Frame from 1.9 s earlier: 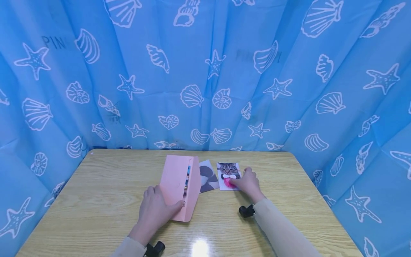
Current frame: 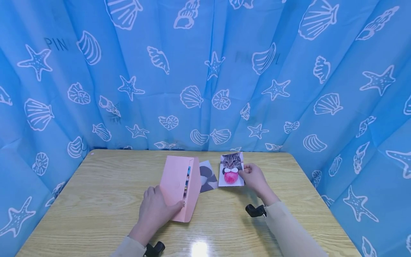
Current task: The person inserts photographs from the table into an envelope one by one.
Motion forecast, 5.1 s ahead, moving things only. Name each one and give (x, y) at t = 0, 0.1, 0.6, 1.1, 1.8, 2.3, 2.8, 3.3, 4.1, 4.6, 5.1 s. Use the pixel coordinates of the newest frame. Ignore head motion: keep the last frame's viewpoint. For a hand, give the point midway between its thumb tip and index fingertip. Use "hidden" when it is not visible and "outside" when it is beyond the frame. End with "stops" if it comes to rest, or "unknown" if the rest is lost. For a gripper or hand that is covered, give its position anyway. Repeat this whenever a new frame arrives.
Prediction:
cat photo with pink ball: (231, 170) (229, 166) (222, 157) (211, 163) (202, 173) (197, 181) (195, 181) (192, 183) (188, 190) hidden hidden
right hand: (244, 171) (243, 167) (235, 162) (223, 167) (214, 176) (209, 183) (208, 177) (204, 182) (194, 185) (193, 184) (208, 172)

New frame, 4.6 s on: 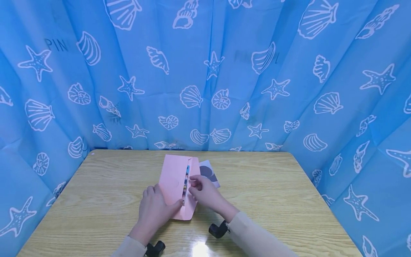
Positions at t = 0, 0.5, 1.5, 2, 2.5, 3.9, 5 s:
gray abstract photo: (208, 173) (204, 176) (204, 175) (205, 176) (204, 176) (215, 179) (212, 156)
right hand: (193, 184) (208, 172) (219, 179) (219, 181) (215, 183) (230, 184) (225, 165)

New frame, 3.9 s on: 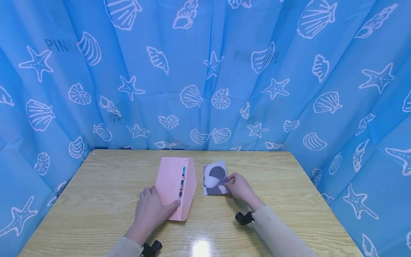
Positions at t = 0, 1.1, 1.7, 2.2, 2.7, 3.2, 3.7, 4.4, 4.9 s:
gray abstract photo: (215, 178) (213, 155) (204, 163) (198, 169) (194, 176) (191, 181) (188, 182) (186, 188) hidden
right hand: (230, 183) (225, 165) (216, 171) (211, 177) (206, 184) (202, 184) (199, 184) (192, 188) (191, 190)

